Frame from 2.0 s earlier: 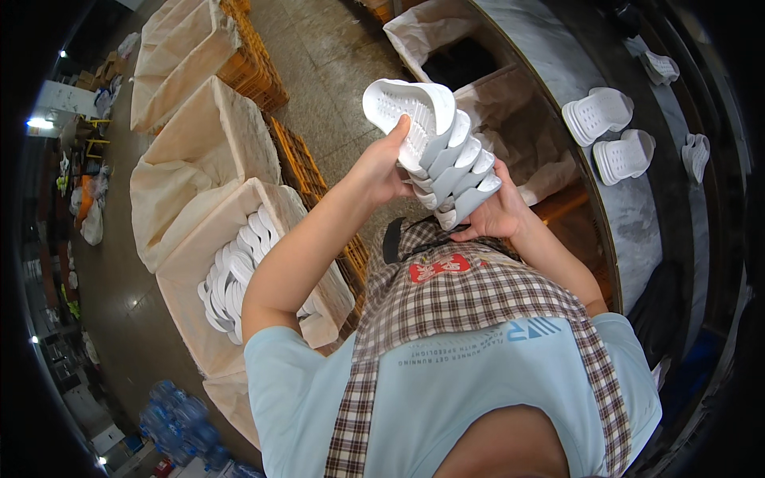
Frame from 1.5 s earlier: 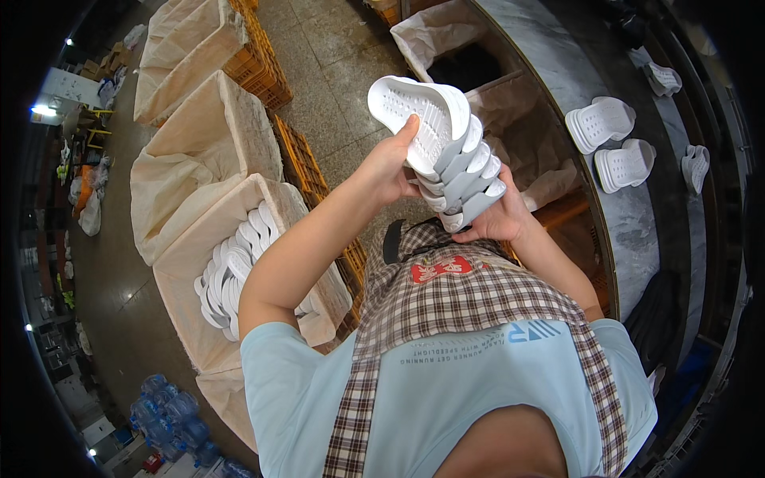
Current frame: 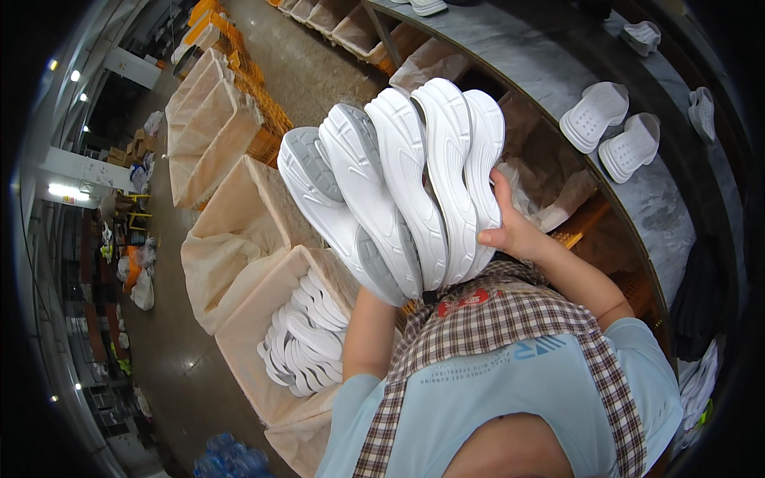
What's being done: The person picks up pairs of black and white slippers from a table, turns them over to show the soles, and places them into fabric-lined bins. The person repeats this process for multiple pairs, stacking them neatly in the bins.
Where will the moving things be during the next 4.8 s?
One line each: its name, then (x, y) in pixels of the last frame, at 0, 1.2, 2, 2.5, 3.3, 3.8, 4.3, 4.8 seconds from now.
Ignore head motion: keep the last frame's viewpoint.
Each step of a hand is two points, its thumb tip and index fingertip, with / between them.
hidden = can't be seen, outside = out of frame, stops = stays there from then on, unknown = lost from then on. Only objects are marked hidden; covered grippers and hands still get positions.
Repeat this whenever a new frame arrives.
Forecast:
thick stack of white soles with gray treads: (400, 189) (423, 183) (442, 199) (425, 213) (393, 220) (388, 230) (369, 242) (397, 237)
left hand: (381, 201)/(409, 187) (375, 201)/(404, 184) (403, 220)/(432, 203) (357, 233)/(380, 213) (355, 230)/(374, 212) (358, 238)/(377, 212) (350, 246)/(370, 208) (337, 252)/(362, 212)
right hand: (477, 237)/(486, 163) (484, 204)/(489, 144) (481, 198)/(474, 135) (505, 174)/(470, 171) (469, 228)/(443, 189) (511, 202)/(459, 158) (504, 198)/(457, 196) (506, 206)/(458, 192)

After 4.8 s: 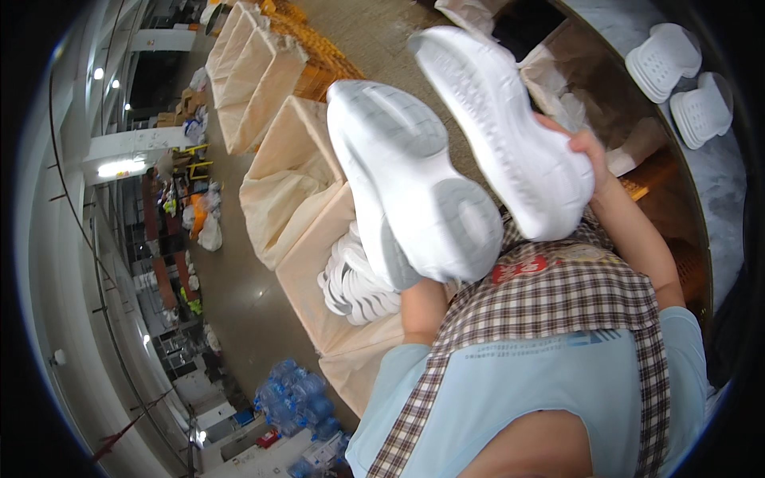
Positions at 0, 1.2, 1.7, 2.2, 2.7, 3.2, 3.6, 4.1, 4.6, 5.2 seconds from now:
thick stack of white soles with gray treads: (448, 173) (477, 164) (465, 170) (448, 170) (479, 163) (515, 136) (446, 173) (377, 312) (381, 318) (387, 281)
single white shoe sole: (369, 268) (369, 268) (369, 268) (369, 268) (369, 268) (369, 268) (369, 268) (377, 267) (385, 266) (375, 239)
left hand: (383, 190)/(410, 145) (375, 165)/(415, 133) (370, 172)/(427, 138) (358, 180)/(411, 148) (430, 137)/(433, 111) (437, 143)/(442, 139) (405, 192)/(406, 181) (368, 318)/(373, 311) (363, 330)/(366, 327) (376, 291)/(355, 299)
right hand: (574, 146)/(519, 123) (567, 156)/(519, 131) (575, 149)/(525, 137) (587, 132)/(531, 135) (557, 150)/(514, 129) (524, 126)/(508, 126) (437, 164)/(438, 163) (358, 256)/(350, 247) (397, 260)/(376, 269) (382, 228)/(376, 236)

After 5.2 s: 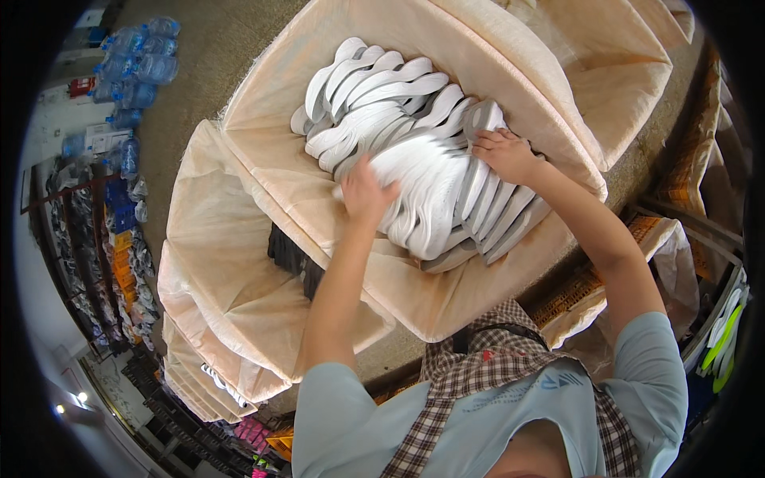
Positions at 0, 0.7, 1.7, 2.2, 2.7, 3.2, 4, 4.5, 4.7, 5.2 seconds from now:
thick stack of white soles with gray treads: (418, 191) (407, 191) (415, 201) (418, 187) (461, 209) stops
small stack of white soles with gray treads: hidden hidden hidden hidden outside outside (601, 460) (612, 448) (657, 386) (675, 335)
single white shoe sole: (478, 161) (474, 142) (474, 142) (474, 142) hidden hidden hidden hidden hidden hidden
left hand: (394, 174)/(362, 140) (392, 183)/(370, 160) (403, 182)/(366, 165) (395, 180)/(352, 163) (511, 131)/(496, 99) (619, 324)/(640, 323) (610, 326)/(627, 321) (640, 355)/(658, 349) (662, 378)/(678, 351) (672, 305)/(666, 315)
right hand: (491, 162)/(475, 150) (439, 233)/(440, 202) (440, 195)/(442, 161) (429, 230)/(419, 184) (636, 284)/(638, 272) (573, 464)/(572, 464) (554, 449)/(553, 449) (582, 459)/(592, 452) (618, 426)/(634, 412) (681, 364)/(689, 351)

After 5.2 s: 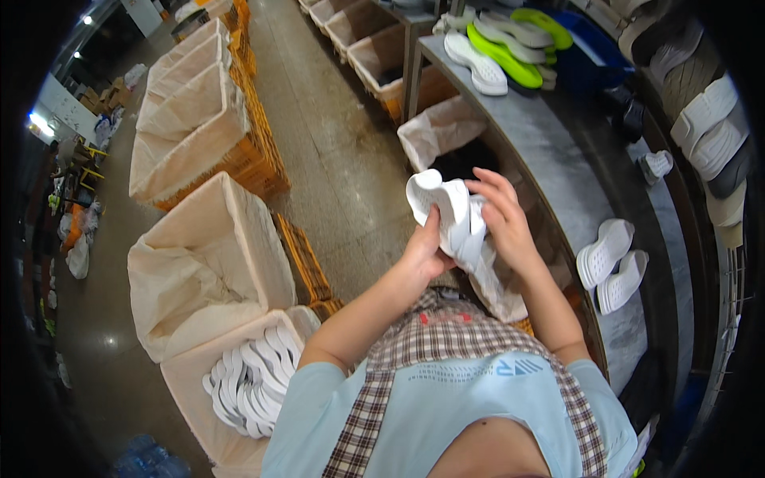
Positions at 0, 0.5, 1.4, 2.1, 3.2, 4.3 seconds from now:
small stack of white soles with gray treads: (448, 217) (447, 222) (443, 190) (446, 199) (420, 207) (634, 265)
left hand: (432, 203)/(454, 201) (428, 204)/(456, 204) (431, 196)/(440, 178) (397, 206)/(433, 196) (391, 210)/(430, 199) (473, 215)/(471, 197)
right hand: (480, 212)/(470, 189) (481, 197)/(466, 181) (452, 257)/(461, 197) (522, 213)/(482, 191) (474, 243)/(435, 221) (651, 284)/(636, 266)

